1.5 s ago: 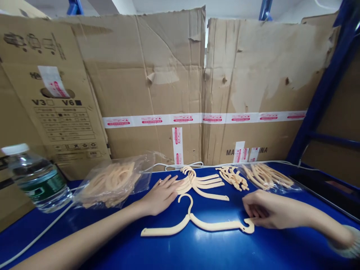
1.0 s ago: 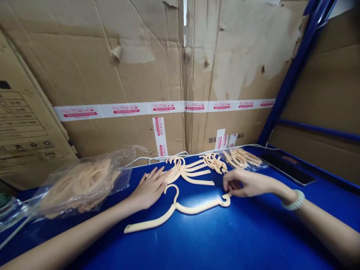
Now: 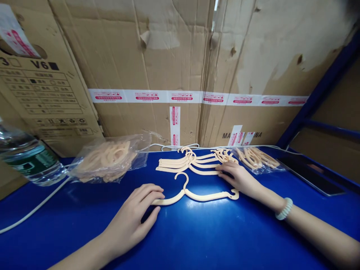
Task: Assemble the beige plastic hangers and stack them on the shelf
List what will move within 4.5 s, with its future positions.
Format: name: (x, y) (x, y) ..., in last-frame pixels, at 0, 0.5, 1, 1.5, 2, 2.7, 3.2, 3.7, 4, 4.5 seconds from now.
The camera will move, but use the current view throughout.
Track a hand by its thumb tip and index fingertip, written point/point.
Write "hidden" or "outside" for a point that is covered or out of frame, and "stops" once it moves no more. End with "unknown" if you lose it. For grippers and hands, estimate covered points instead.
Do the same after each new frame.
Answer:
beige plastic hanger: (190, 166) (194, 164) (193, 162) (175, 176) (176, 175) (174, 176) (176, 178) (180, 188) (182, 192) (183, 199)
small beige hanger clip: hidden hidden hidden hidden hidden (232, 162) (238, 162) (231, 170) (227, 171) (228, 172)
left hand: (157, 205)/(165, 200) (154, 203)/(163, 197) (152, 193)/(153, 171) (158, 201)/(165, 190) (158, 199)/(166, 190) (157, 196)/(165, 187) (157, 197)/(166, 191) (157, 200)/(166, 193) (158, 201)/(166, 194) (156, 204)/(166, 196)
right hand: (219, 173)/(215, 171) (222, 173)/(223, 174) (226, 175)/(232, 177) (236, 162)/(234, 159) (234, 161)/(225, 161) (237, 162)/(235, 158) (226, 173)/(227, 170) (224, 178)/(225, 180) (223, 180)/(224, 183) (222, 183)/(225, 184)

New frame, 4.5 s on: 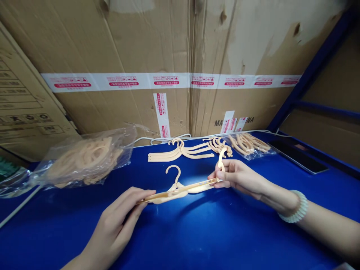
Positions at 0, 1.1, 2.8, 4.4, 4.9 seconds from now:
beige plastic hanger: (178, 191) (172, 183) (178, 185) stops
small beige hanger clip: (221, 160) (236, 159) (230, 178) stops
left hand: (143, 205)/(155, 194) (140, 205)/(146, 203) unknown
right hand: (214, 175)/(218, 174) (233, 159)/(229, 158) unknown

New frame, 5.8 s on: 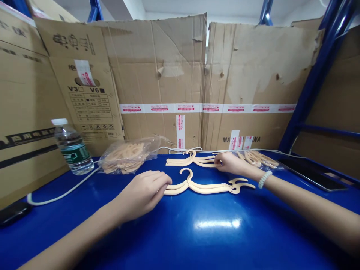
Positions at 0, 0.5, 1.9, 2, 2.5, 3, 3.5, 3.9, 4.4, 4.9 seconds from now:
beige plastic hanger: (193, 160) (191, 155) (178, 173) (177, 173) (179, 173) (178, 175) (181, 178) stops
small beige hanger clip: hidden hidden hidden (237, 150) (218, 158) (227, 162) (225, 170) (223, 171) (226, 166) (227, 166)
left hand: (165, 186)/(170, 188) (164, 179)/(168, 160) (161, 189)/(170, 188) (161, 189)/(170, 187) (161, 190)/(170, 188) (159, 189)/(168, 188) (159, 190)/(168, 189) (160, 191)/(169, 191) (161, 192)/(170, 190) (162, 195)/(171, 190)
right hand: (221, 166)/(217, 169) (222, 170)/(223, 173) (231, 158)/(229, 160) (237, 151)/(234, 151) (226, 164)/(223, 159) (220, 178)/(221, 175) (220, 182)/(221, 182) (219, 183)/(223, 184) (218, 181)/(223, 180) (218, 181)/(223, 180)

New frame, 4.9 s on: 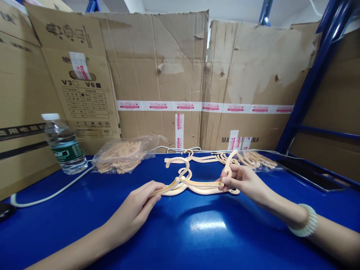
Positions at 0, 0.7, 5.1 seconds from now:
beige plastic hanger: (181, 179) (175, 170) (190, 182)
small beige hanger clip: (228, 164) (234, 160) (234, 181)
left hand: (160, 194)/(170, 189) (160, 191)/(163, 189) (177, 160)/(180, 161)
right hand: (219, 179)/(224, 179) (235, 159)/(231, 160) outside

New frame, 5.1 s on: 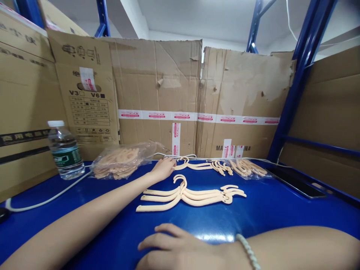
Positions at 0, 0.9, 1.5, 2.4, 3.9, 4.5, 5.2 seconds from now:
beige plastic hanger: (186, 165) (179, 165) (181, 179) (179, 178) (180, 188) (174, 171) (184, 190)
small beige hanger clip: hidden hidden (215, 166) (217, 158) (221, 173) (224, 166) (227, 189)
left hand: (173, 167)/(175, 168) (163, 179)/(164, 180) (161, 195)/(165, 195) (161, 195)/(164, 194) (161, 195)/(164, 193) (161, 192)/(164, 189) (151, 210)/(151, 217)
right hand: outside (222, 168)/(219, 167) (219, 169)/(217, 171) (222, 169)/(224, 157) (214, 187)/(219, 186) (223, 165)/(219, 168) (233, 206)/(235, 201)

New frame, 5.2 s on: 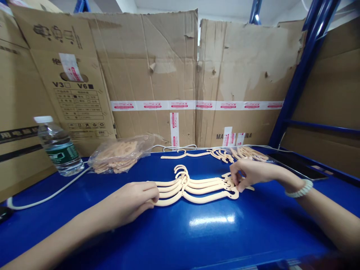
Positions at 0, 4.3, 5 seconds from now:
beige plastic hanger: (185, 180) (187, 168) (187, 168)
small beige hanger clip: (228, 177) (225, 166) (225, 166)
left hand: (152, 201)/(153, 207) (171, 157)/(176, 154) (173, 155)/(175, 156)
right hand: (234, 193)/(237, 187) (220, 143)/(217, 143) (212, 149)/(212, 149)

